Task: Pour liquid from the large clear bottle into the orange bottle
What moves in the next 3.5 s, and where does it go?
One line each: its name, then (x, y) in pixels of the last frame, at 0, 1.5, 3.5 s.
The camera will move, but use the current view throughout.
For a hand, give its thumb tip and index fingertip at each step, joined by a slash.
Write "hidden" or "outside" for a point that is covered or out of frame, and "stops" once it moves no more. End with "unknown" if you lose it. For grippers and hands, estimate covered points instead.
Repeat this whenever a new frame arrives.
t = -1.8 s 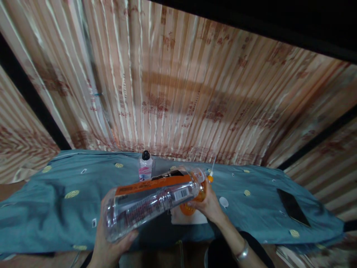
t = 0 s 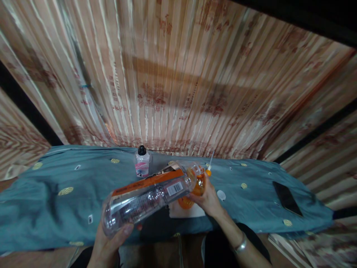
left hand: (131, 218)/(119, 192) (128, 224)/(104, 191) (126, 221)/(108, 189)

